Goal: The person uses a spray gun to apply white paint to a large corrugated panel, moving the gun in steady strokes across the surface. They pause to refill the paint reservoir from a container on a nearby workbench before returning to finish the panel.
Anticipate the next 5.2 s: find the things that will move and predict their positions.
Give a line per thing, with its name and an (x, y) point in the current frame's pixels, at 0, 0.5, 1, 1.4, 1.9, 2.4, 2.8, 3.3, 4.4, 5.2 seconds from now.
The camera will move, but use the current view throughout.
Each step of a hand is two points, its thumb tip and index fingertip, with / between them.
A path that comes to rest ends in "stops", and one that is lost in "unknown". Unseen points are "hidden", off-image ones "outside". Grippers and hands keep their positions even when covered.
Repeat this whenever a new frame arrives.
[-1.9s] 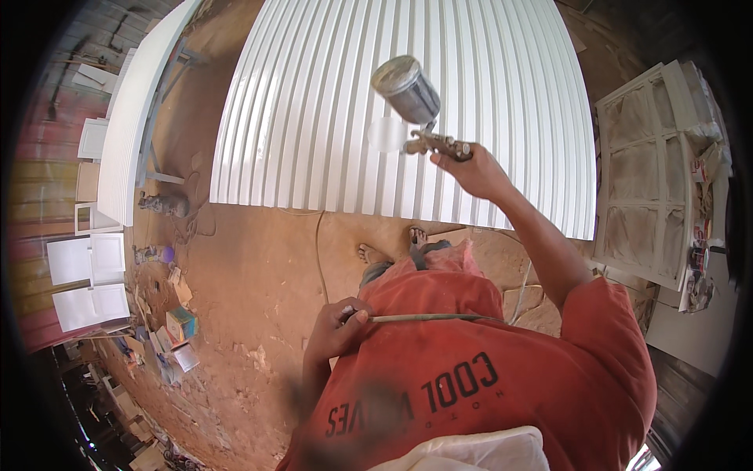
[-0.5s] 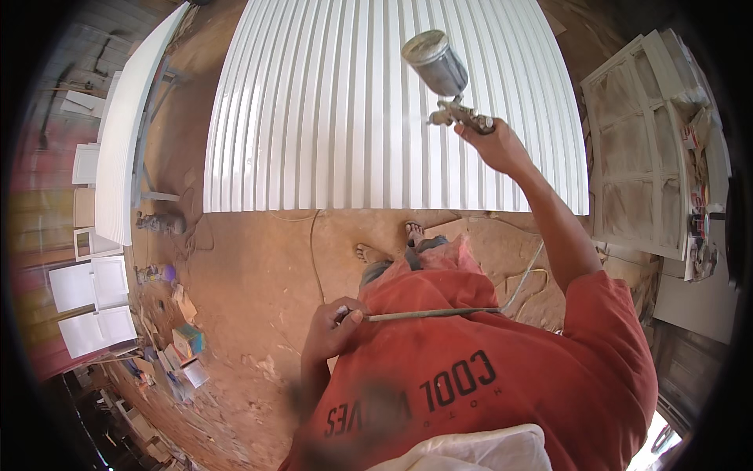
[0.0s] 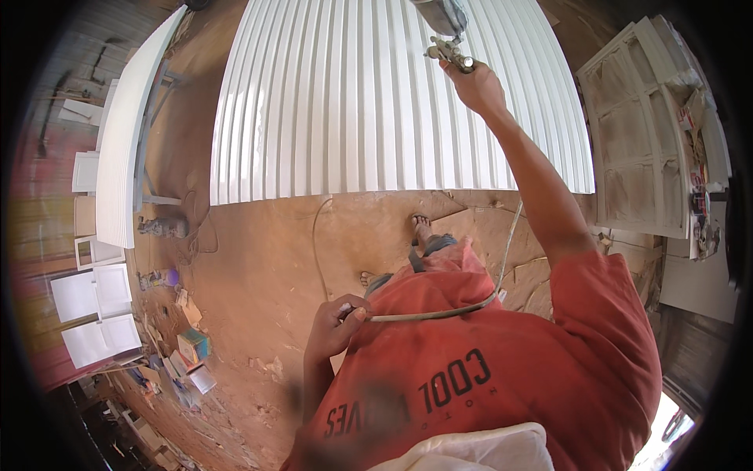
metal spray gun with paint cup: (447, 33) (446, 181) (295, 130) (258, 140) (257, 146) (260, 42) (239, 106) (235, 189) (224, 126) (215, 105)
air hose: (441, 314) (386, 367) (349, 384) (319, 384) (307, 359) (276, 307) (258, 320) (252, 335) (245, 313) (232, 306)
left hand: (364, 308)/(370, 310) (332, 341)/(337, 342) (290, 364)/(298, 363) (264, 371)/(276, 367) (250, 346)/(263, 344) (220, 310)/(235, 311) (211, 304)/(223, 305) (214, 311)/(222, 312) (203, 298)/(214, 299) (191, 290)/(204, 292)
right hand: (442, 64)/(459, 75) (444, 233)/(461, 230) (298, 175)/(335, 173) (262, 180)/(302, 175) (268, 185)/(302, 178) (256, 75)/(285, 73) (243, 141)/(272, 137) (243, 231)/(269, 223) (229, 163)/(258, 151) (217, 137)/(245, 130)

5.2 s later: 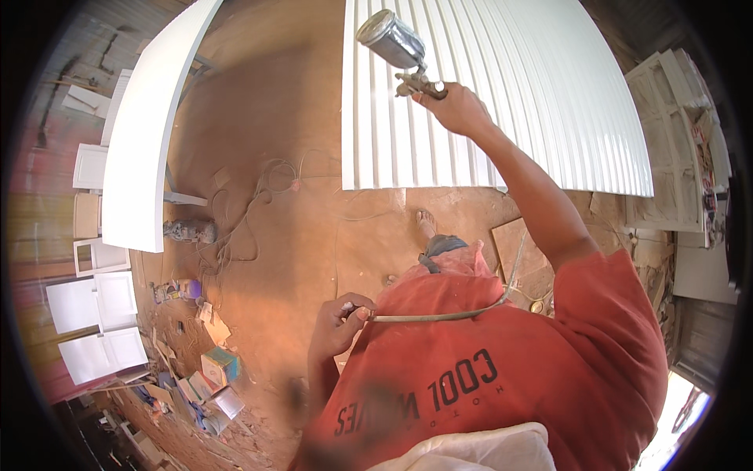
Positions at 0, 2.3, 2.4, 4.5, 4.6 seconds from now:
metal spray gun with paint cup: (407, 60) (411, 152) (411, 166) (675, 158) (678, 139)
air hose: (447, 317) (437, 361) (437, 365) (597, 258) (600, 259)
left hand: (367, 308)/(371, 309) (377, 355)/(380, 355) (380, 357)/(383, 357) (560, 249)/(551, 253) (563, 257)/(555, 261)
right hand: (414, 98)/(435, 102) (421, 202)/(438, 197) (423, 216)/(439, 208) (676, 179)/(672, 181) (678, 160)/(674, 161)

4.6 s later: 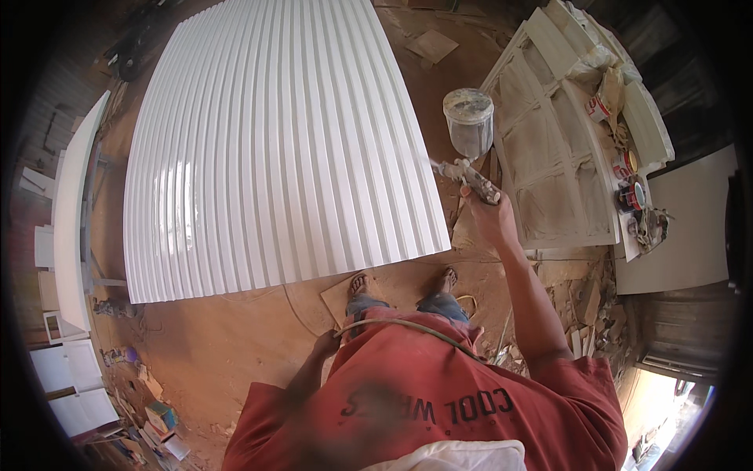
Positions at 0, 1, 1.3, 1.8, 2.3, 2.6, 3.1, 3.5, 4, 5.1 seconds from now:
metal spray gun with paint cup: (469, 148) (470, 102) (449, 31) (432, 107) (420, 10) outside (430, 55) (429, 27) outside outside
air hose: (412, 325) hidden hidden hidden hidden (461, 137) (459, 148) (458, 98) (484, 34) (485, 52)
right hand: (465, 190)/(469, 191) (492, 130)/(487, 130) (456, 59)/(458, 64) (470, 113)/(464, 113) (436, 25)/(433, 30) (439, 11)/(438, 15) (462, 60)/(458, 62) (458, 36)/(450, 41) outside outside

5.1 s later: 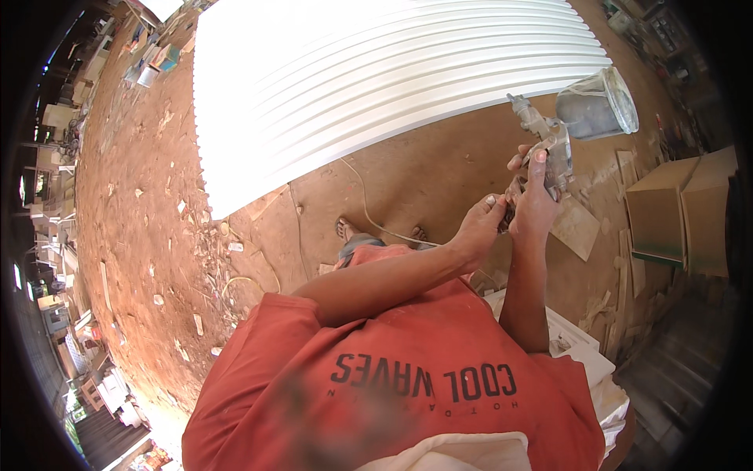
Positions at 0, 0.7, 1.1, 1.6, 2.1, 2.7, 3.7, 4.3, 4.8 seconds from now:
metal spray gun with paint cup: (567, 130) (504, 140) (382, 151) (443, 132) (557, 125) (381, 124) (546, 80) (309, 97) (396, 69)
air hose: (394, 233) (485, 269) (441, 227) (382, 177) (481, 242) (383, 195) (458, 216) (315, 172) (372, 210)
left hand: (502, 197)/(513, 207) (347, 235)/(347, 240) (334, 276)/(330, 279) (337, 267)/(332, 270) (337, 260)/(335, 261) (339, 271)/(332, 270) (327, 248)/(327, 252) (313, 237)/(314, 239) (310, 237)/(313, 239)
right hand: (540, 150)/(525, 150) (482, 173)/(482, 184) (385, 198)/(395, 201) (430, 172)/(438, 173) (526, 145)/(527, 151) (380, 165)/(391, 166) (516, 102)/(515, 120) (311, 140)/(322, 143) (375, 110)/(388, 116)

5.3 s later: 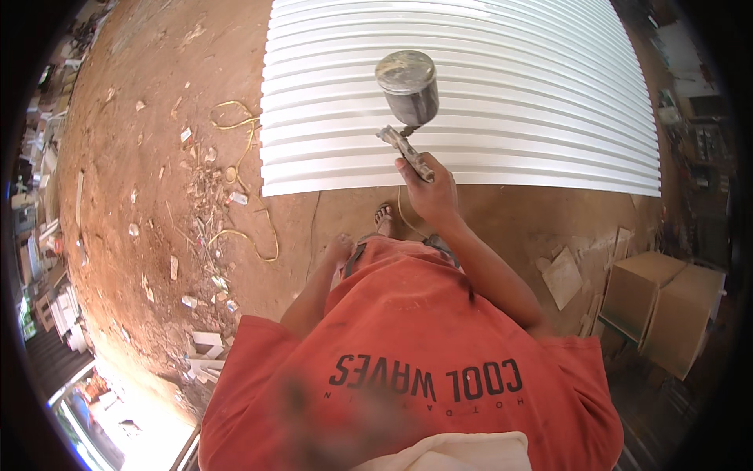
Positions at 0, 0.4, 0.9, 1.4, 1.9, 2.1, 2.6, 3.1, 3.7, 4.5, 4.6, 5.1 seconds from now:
metal spray gun with paint cup: (408, 115) (390, 90) (593, 137) (655, 156) (571, 67) (557, 57) (639, 129) (560, 91) (547, 99) (574, 143) (536, 128) (424, 114)
air hose: (406, 218) (441, 236) (465, 250) (520, 246) (512, 244) (511, 244) (531, 262) (506, 261) (500, 262) (504, 265) (497, 264) (470, 267)
left hand: (354, 243)/(353, 237) (444, 250)/(452, 242) (390, 232)/(384, 227) (422, 237)/(409, 239) (441, 263)/(434, 277) (443, 260)/(436, 274) (441, 249)/(432, 262) (429, 258)/(422, 273) (432, 260)/(423, 273) (440, 260)/(430, 271) (436, 264)/(428, 274) (425, 275)/(424, 287)
right hand: (399, 162)/(414, 173) (378, 138)/(387, 139) (568, 148)/(562, 166) (638, 161)/(632, 169) (567, 100)/(564, 106) (559, 96)/(554, 104) (622, 147)/(620, 153) (552, 126)/(552, 132) (540, 139)/(542, 142) (564, 177)/(567, 180) (531, 171)/(538, 173) (441, 167)/(456, 164)

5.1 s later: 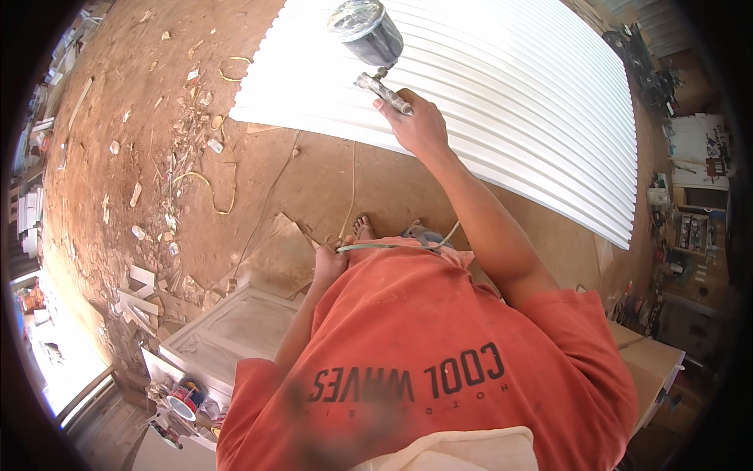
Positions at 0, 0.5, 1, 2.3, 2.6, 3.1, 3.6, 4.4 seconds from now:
metal spray gun with paint cup: (374, 57) (538, 141) (624, 231) (614, 226) (633, 252) (636, 266) (592, 213) (611, 257)
air hose: (400, 246) (438, 259) (497, 281) (507, 287) (515, 297) (514, 303) (505, 285) (516, 296)
left hand: (350, 240)/(347, 255) (376, 229)/(365, 239) (437, 233)/(419, 244) (480, 255)/(461, 261) (481, 254)/(463, 258) (480, 257)/(461, 260) (484, 262)/(465, 267) (488, 264)/(470, 269)
right hand: (377, 104)/(397, 114) (519, 167)/(522, 170) (607, 236)/(599, 246) (602, 237)/(596, 237) (623, 255)/(614, 260) (622, 265)/(614, 276) (581, 236)/(574, 236) (597, 268)/(592, 268)

